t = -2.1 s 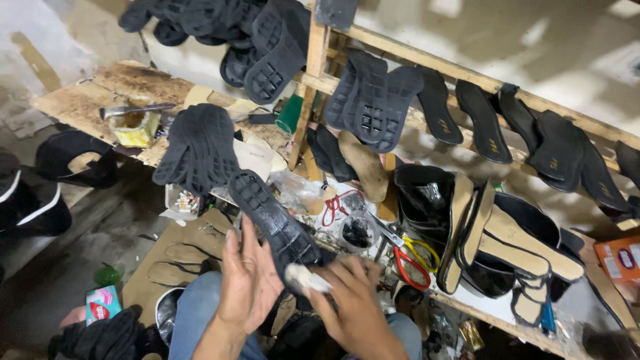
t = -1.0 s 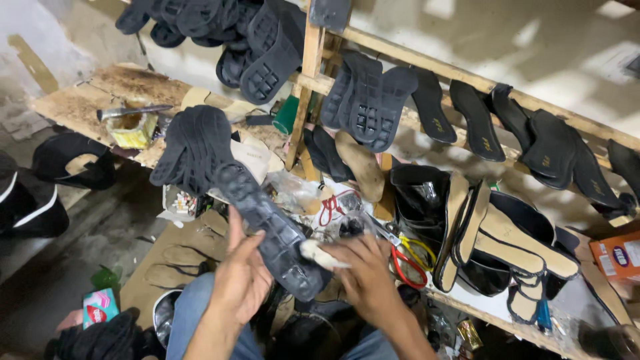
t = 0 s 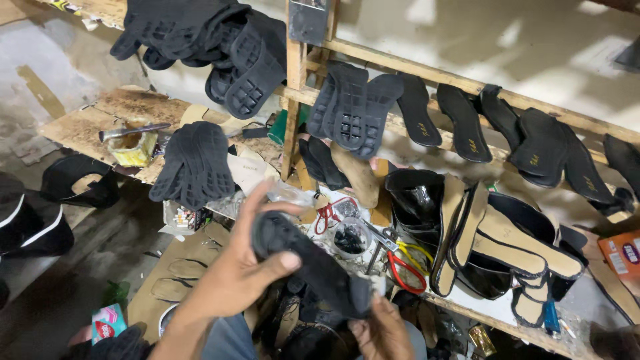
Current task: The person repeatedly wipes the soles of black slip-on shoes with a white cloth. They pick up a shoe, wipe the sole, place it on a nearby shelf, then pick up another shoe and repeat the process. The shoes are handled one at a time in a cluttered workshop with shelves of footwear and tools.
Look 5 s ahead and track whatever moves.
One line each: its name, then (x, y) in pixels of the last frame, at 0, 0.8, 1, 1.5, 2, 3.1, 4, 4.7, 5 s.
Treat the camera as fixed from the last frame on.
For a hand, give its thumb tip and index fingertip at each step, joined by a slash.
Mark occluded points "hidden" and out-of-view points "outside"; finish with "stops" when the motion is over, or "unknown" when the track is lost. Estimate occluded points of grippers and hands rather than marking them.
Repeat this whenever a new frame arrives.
white cloth: (368, 291) (381, 304) (384, 303) (368, 296) (370, 281) (363, 236) (340, 243) (328, 244) (320, 252)
black rubber shoe sole: (310, 262) (410, 103) (410, 110) stops
black rubber shoe sole: (212, 161) (212, 161) (212, 161) (214, 156) (235, 191) (305, 279) (311, 289) (311, 285) (307, 283)
left hand: (295, 256)/(274, 183) (412, 137)/(398, 91) (353, 169)/(351, 146) (224, 197)/(226, 180) (239, 229)/(231, 212) (304, 274)/(295, 242) (313, 289)/(306, 246) (312, 283)/(311, 247) (306, 276)/(299, 245)
right hand: (377, 297)/(365, 288) (388, 306)/(374, 296) (396, 304)/(379, 291) (377, 295)/(365, 289) (378, 282)/(371, 277) (362, 242)/(362, 236) (338, 258)/(344, 246) (329, 263)/(332, 246) (321, 269)/(323, 251)

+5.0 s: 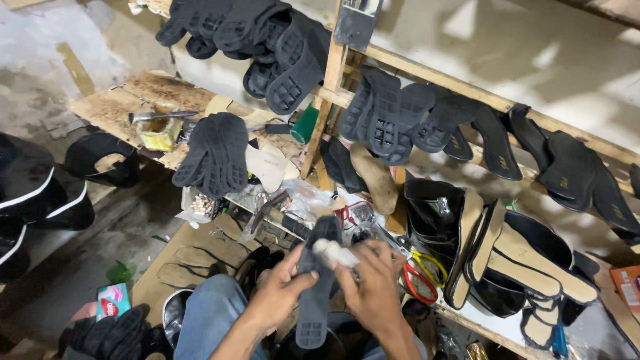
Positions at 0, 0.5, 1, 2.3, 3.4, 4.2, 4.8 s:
white cloth: (334, 253) (351, 226) (377, 238) (372, 238) (352, 243) (308, 299) (297, 312)
black rubber shoe sole: (318, 282) (316, 291) (290, 262) (313, 269) (316, 280) (307, 249) (300, 241)
left hand: (316, 275)/(310, 244) (315, 292)/(314, 252) (286, 252)/(289, 237) (295, 263)/(314, 234) (295, 242)/(335, 243) (272, 219)/(315, 208) (262, 217)/(303, 206)
right hand: (334, 269)/(338, 252) (353, 247)/(354, 232) (370, 247)/(374, 238) (372, 244)/(371, 235) (352, 251)/(353, 240) (314, 306)/(313, 287) (329, 317)/(300, 298)

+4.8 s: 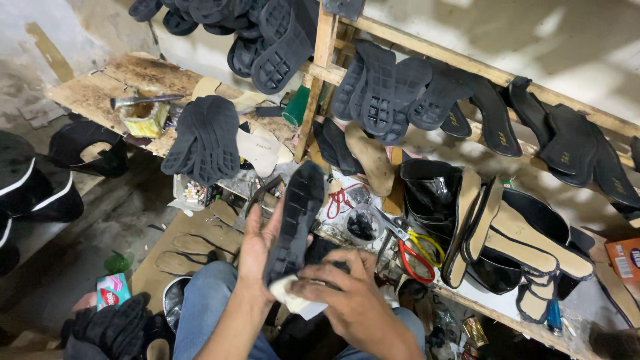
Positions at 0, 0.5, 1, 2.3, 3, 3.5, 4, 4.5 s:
white cloth: (295, 296) (330, 228) (311, 244) (309, 255) (352, 254) (369, 207) (378, 199) (359, 184)
black rubber shoe sole: (295, 226) (304, 235) (305, 234) (307, 245) (279, 228) (318, 225) (316, 245) (296, 255)
left hand: (256, 202)/(298, 190) (260, 214)/(308, 204) (263, 213)/(312, 201) (267, 223)/(307, 207) (270, 213)/(278, 204) (309, 247)/(311, 218) (310, 256)/(308, 245) (295, 252)/(311, 224)
right hand: (327, 299)/(297, 283) (328, 253)/(331, 232) (315, 266)/(317, 244) (315, 272)/(317, 252) (358, 267)/(357, 249) (368, 230)/(367, 204) (404, 213)/(374, 200) (335, 221)/(369, 181)

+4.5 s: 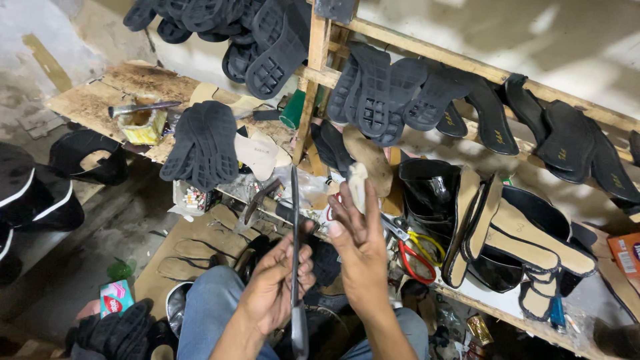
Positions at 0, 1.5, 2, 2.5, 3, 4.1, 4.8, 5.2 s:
white cloth: (357, 186) (341, 244) (342, 250) (342, 264) (403, 291) (473, 74) (402, 235) (416, 237)
black rubber shoe sole: (296, 258) (297, 242) (288, 244) (266, 244) (304, 274) (420, 64) (397, 81) (397, 81)
black rubber shoe sole: hidden hidden hidden hidden hidden (180, 150) (193, 151) (183, 150)
left hand: (296, 256)/(310, 226) (247, 207)/(254, 181) (298, 246)/(232, 182) (213, 214)/(235, 178) (262, 281)/(259, 279) (264, 232)/(270, 211) (188, 165)/(169, 162) (182, 160)/(170, 147)
right hand: (334, 224)/(367, 183) (336, 299)/(348, 239) (323, 312)/(352, 243) (328, 303)/(354, 260) (397, 296)/(406, 257) (417, 112)/(497, 66) (401, 248)/(408, 235) (412, 240)/(414, 234)

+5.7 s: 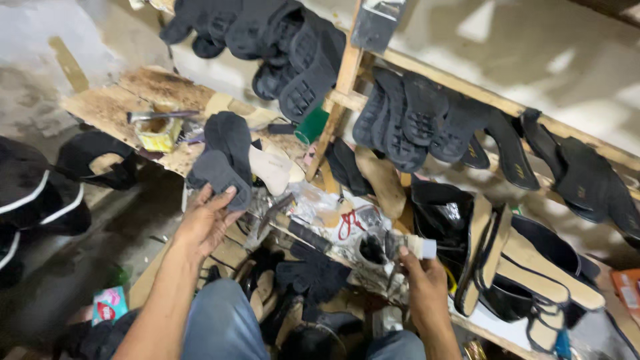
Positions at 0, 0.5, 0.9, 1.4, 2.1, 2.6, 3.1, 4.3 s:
white cloth: (410, 247) (379, 240) (381, 238) (359, 252) (371, 255) (363, 250) (346, 267) (351, 244)
black rubber shoe sole: (219, 180) (245, 233) (283, 259) (331, 293) (323, 295) (318, 294) (321, 296) (311, 282)
left hand: (229, 194)/(224, 182) (257, 243)/(258, 230) (293, 263)/(294, 244) (331, 295)/(320, 241) (321, 300)/(312, 238) (317, 296)/(311, 240) (321, 304)/(321, 249) (310, 281)/(305, 237)
right hand: (409, 251)/(405, 248) (371, 251)/(381, 244) (375, 249)/(384, 241) (357, 266)/(362, 247) (358, 263)/(365, 250) (354, 266)/(364, 252) (349, 277)/(353, 254) (355, 264)/(355, 246)

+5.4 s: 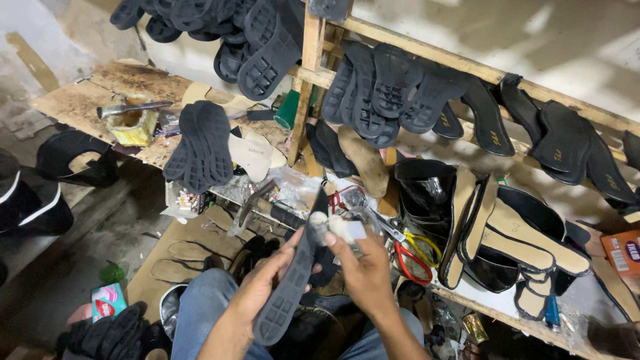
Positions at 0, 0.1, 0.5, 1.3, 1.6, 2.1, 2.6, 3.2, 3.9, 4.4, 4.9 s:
white cloth: (336, 228) (321, 248) (318, 249) (287, 287) (283, 301) (303, 265) (299, 247) (271, 310) (314, 264) (352, 207) (287, 324)
black rubber shoe sole: (293, 267) (291, 266) (284, 264) (283, 241) (280, 239) (276, 244) (286, 251) (276, 254) (279, 270) (293, 286) (250, 237)
left hand: (284, 248)/(304, 231) (271, 238)/(308, 229) (260, 237)/(301, 233) (246, 226)/(285, 215) (243, 224)/(284, 211) (228, 222)/(283, 204) (236, 229)/(294, 214) (227, 225)/(282, 205) (276, 255)/(285, 214) (292, 277)/(304, 228) (242, 218)/(231, 180)
right hand: (331, 239)/(329, 228) (318, 255)/(319, 242) (315, 261)/(316, 248) (294, 311)/(288, 287) (304, 311)/(277, 293) (299, 286)/(304, 263) (305, 272)/(306, 249) (285, 315)/(279, 295) (316, 278)/(320, 260) (341, 221)/(345, 208) (304, 320)/(298, 301)

